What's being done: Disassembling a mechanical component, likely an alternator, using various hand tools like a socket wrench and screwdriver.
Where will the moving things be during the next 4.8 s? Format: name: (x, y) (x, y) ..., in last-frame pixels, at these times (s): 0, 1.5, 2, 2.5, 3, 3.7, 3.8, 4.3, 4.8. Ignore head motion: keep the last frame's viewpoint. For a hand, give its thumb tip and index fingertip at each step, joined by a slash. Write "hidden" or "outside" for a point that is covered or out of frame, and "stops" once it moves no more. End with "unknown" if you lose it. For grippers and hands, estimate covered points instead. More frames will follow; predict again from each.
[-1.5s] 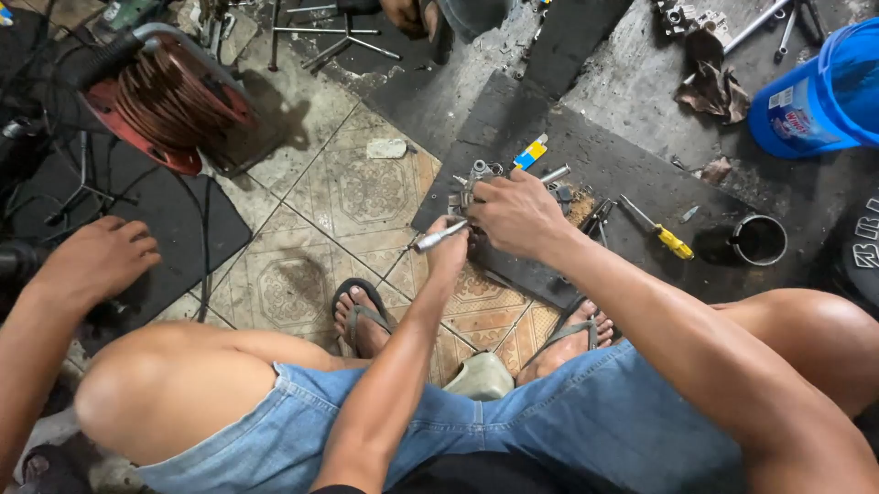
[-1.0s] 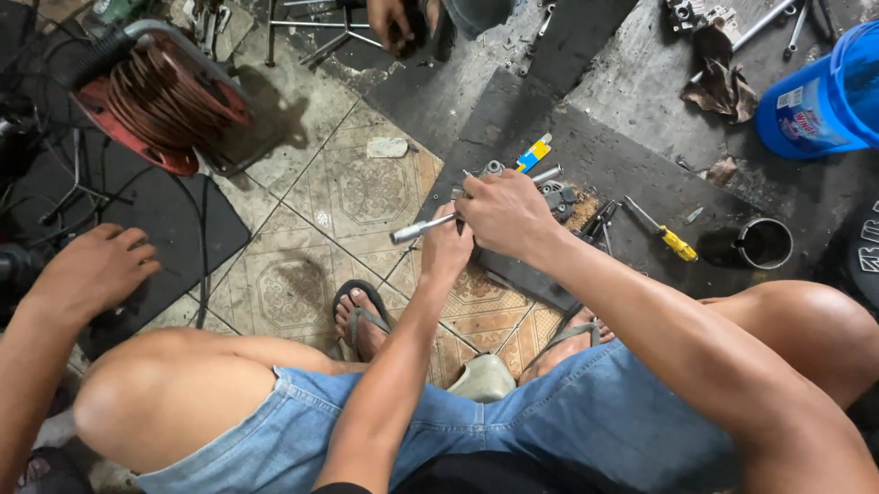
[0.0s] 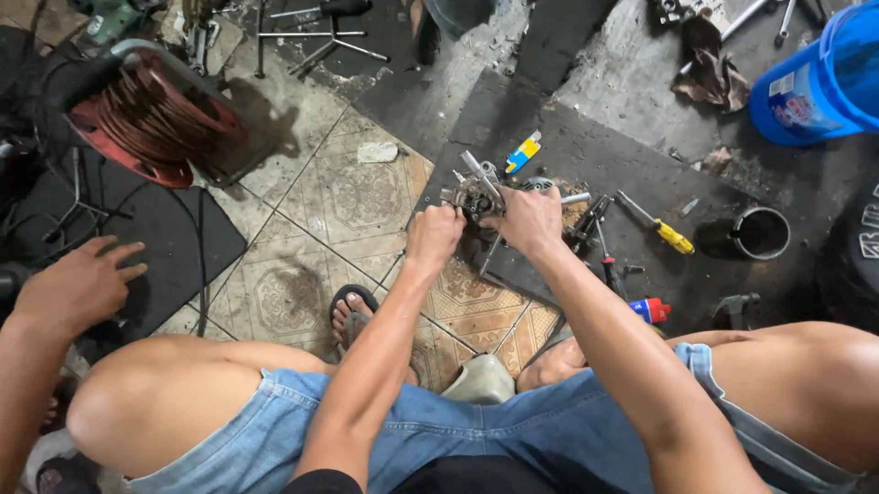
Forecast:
chrome T-handle socket wrench: (515, 206) (502, 205) (523, 203) (569, 184) (563, 161) (553, 195) (546, 198) stops
left hand: (460, 213)/(450, 231) (458, 223)/(453, 239) (458, 257)/(445, 259) (512, 258)/(511, 266) (487, 220)/(430, 205) (517, 246)/(447, 223) (509, 242)/(437, 211) (499, 242)/(451, 184) (503, 244)/(450, 180)
right hand: (484, 226)/(499, 200) (488, 226)/(492, 197) (499, 210)/(504, 189) (551, 184)/(560, 176) (540, 156)/(551, 167) (539, 196)/(552, 199) (534, 202)/(546, 204) (536, 200)/(547, 200) (526, 201)/(539, 203)

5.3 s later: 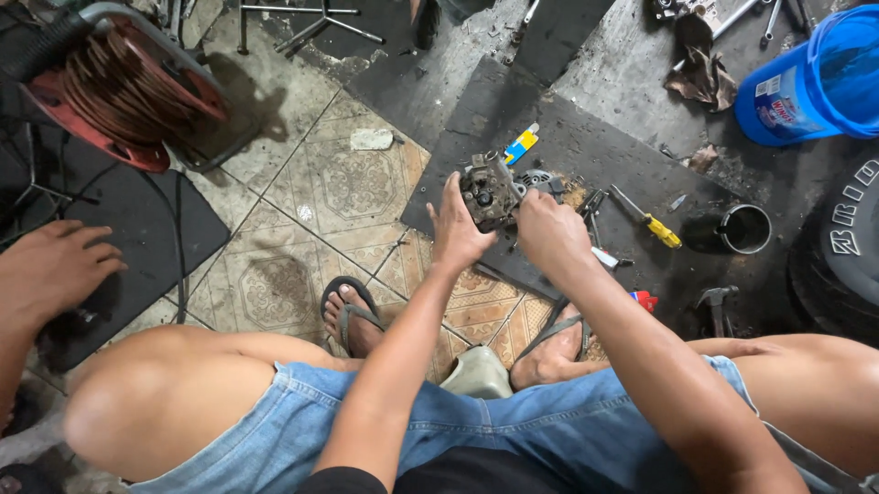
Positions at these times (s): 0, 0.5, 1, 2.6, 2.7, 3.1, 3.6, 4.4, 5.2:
chrome T-handle socket wrench: (549, 224) (536, 212) (541, 206) (515, 222) (516, 227) (493, 228) (514, 230) (505, 232) (500, 230)
grey metal alternator body: (488, 193) (483, 198) (481, 194) (470, 204) stops
left hand: (492, 238)/(457, 175) (502, 240)/(455, 175) (494, 238)/(457, 171) (508, 232)/(508, 240) (511, 234)/(506, 243) (503, 250)/(508, 243) (507, 231)/(501, 237) (499, 233)/(497, 237) (490, 235)/(490, 243)
right hand: (523, 216)/(536, 214) (518, 210)/(516, 184) (507, 198)/(523, 193) (555, 221)/(559, 219) (545, 221)/(548, 216) (518, 243)/(521, 234) (546, 256)/(551, 251) (541, 263)/(537, 260) (542, 244)/(542, 242)

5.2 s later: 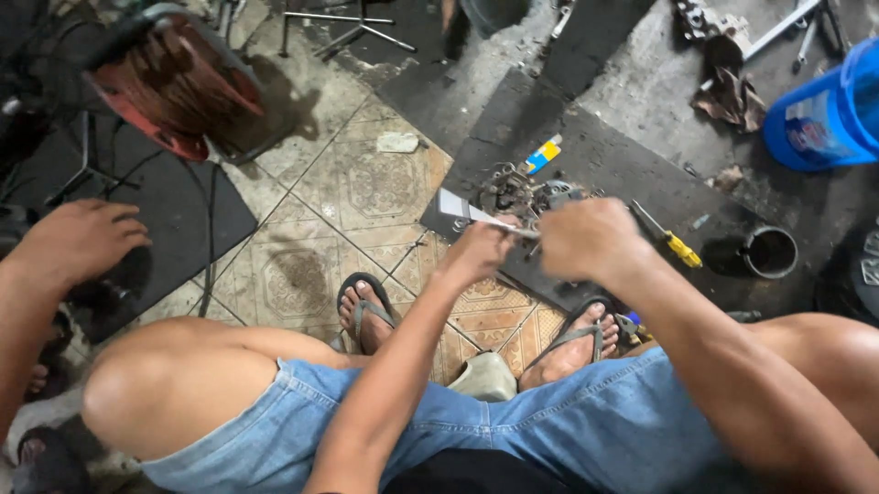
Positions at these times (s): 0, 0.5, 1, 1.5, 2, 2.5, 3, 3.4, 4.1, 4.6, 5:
chrome T-handle socket wrench: (522, 232) (535, 221) (531, 234) (514, 227) (524, 228) (532, 223) (502, 215) (511, 211) (522, 217) (526, 221) (517, 214)
left hand: (511, 237)/(510, 245) (515, 236)/(514, 246) (518, 244)/(518, 242) (519, 248)/(518, 243) (523, 238)/(521, 237) (520, 236)/(519, 239) (515, 238)/(514, 243) (517, 239)/(513, 243) (527, 239)/(519, 241) (529, 235)/(523, 236) (514, 238)/(514, 223)
right hand: (563, 247)/(563, 246) (573, 230)/(577, 236) (556, 218)/(564, 216) (529, 238)/(538, 237) (536, 270)/(542, 271) (570, 239)/(572, 230) (529, 237)/(523, 211) (525, 232)/(530, 230) (542, 229)/(535, 218) (546, 255)/(543, 249) (532, 242)/(544, 226)

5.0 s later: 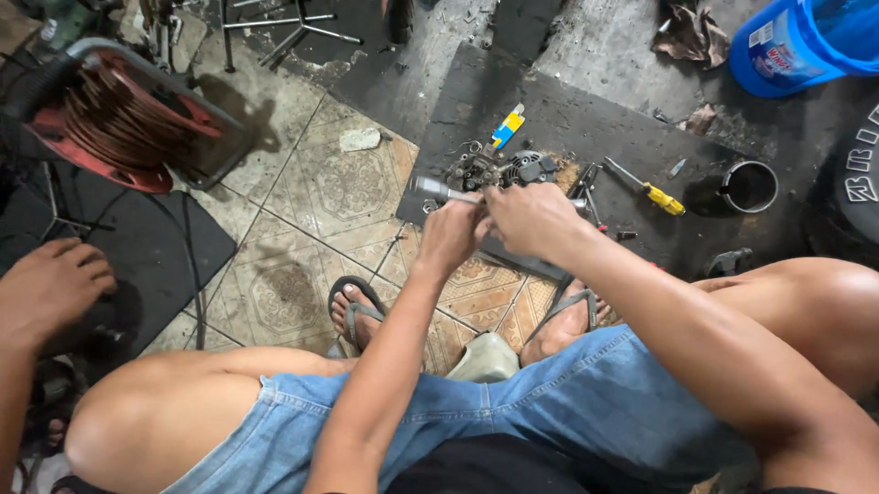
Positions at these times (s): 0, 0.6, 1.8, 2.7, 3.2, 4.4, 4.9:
chrome T-handle socket wrench: (481, 200) (490, 217) (553, 183) (583, 172) (539, 172) (532, 166) (529, 170)
long thin bolt: hidden hidden (460, 213) (515, 232) stops
left hand: (485, 224)/(482, 210) (472, 228)/(471, 215) (460, 221)/(452, 219) (514, 239)/(510, 257) (443, 233)/(421, 188) (487, 233)/(454, 159) (492, 231)/(461, 164)
right hand: (495, 226)/(506, 208) (495, 220)/(492, 218) (547, 184)/(549, 186) (574, 175)/(576, 175) (530, 190)/(537, 186) (519, 177)/(527, 175) (518, 181)/(526, 182)

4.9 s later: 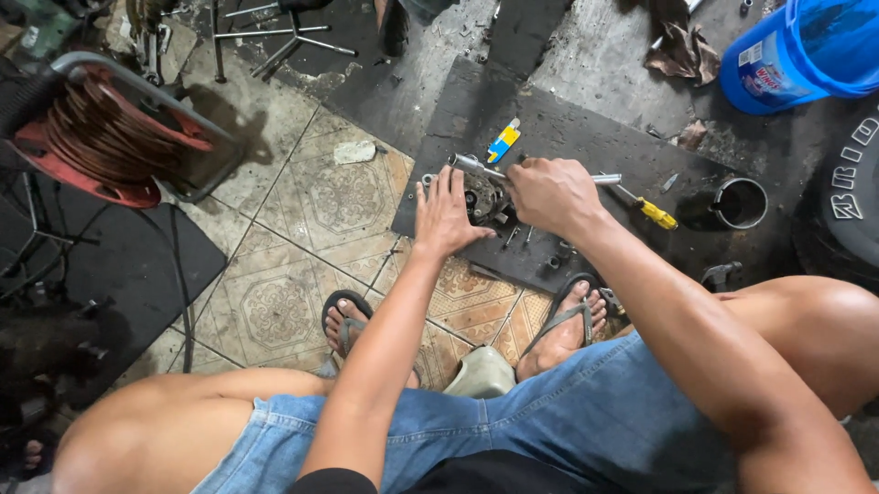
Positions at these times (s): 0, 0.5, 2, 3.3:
chrome T-handle socket wrench: (529, 177) (524, 180) (524, 217) (516, 210)
left hand: (490, 237)/(458, 169) (488, 230)/(460, 169) (481, 243)/(482, 172) (504, 230)/(515, 211)
right hand: (517, 188)/(525, 188) (514, 197)/(523, 201) (528, 225)/(514, 227) (508, 235)/(505, 236)

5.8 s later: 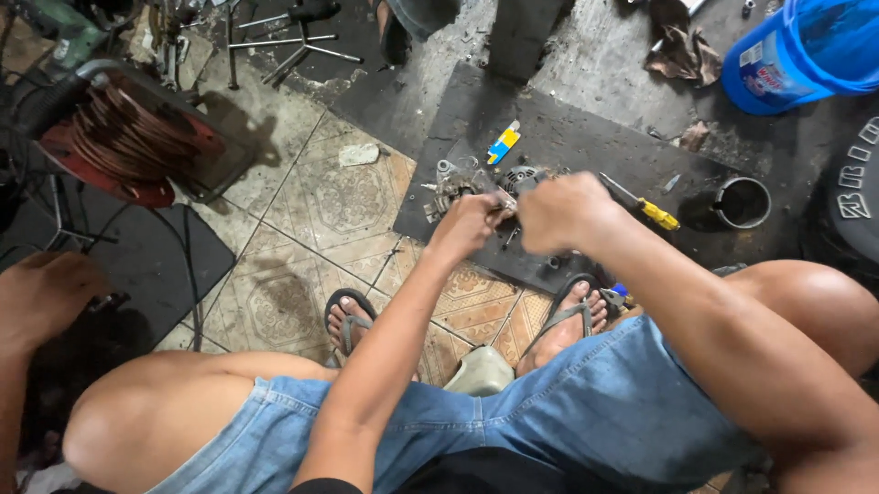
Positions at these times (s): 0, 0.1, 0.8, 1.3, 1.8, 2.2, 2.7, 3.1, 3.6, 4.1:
left hand: (506, 213)/(512, 207) (508, 217)/(508, 216) (496, 224)/(505, 226) (510, 205)/(511, 206) (507, 215)/(502, 216) (490, 228)/(496, 223) (510, 208)/(513, 208) (514, 211)/(513, 209) (505, 202)/(503, 207) (501, 210)/(507, 208)
right hand: (544, 229)/(546, 228) (540, 202)/(539, 191) (534, 202)/(540, 201) (522, 229)/(528, 230) (526, 206)/(524, 185) (517, 223)/(514, 220) (551, 204)/(556, 196) (530, 200)/(535, 193) (536, 225)/(536, 219) (536, 199)/(539, 187)

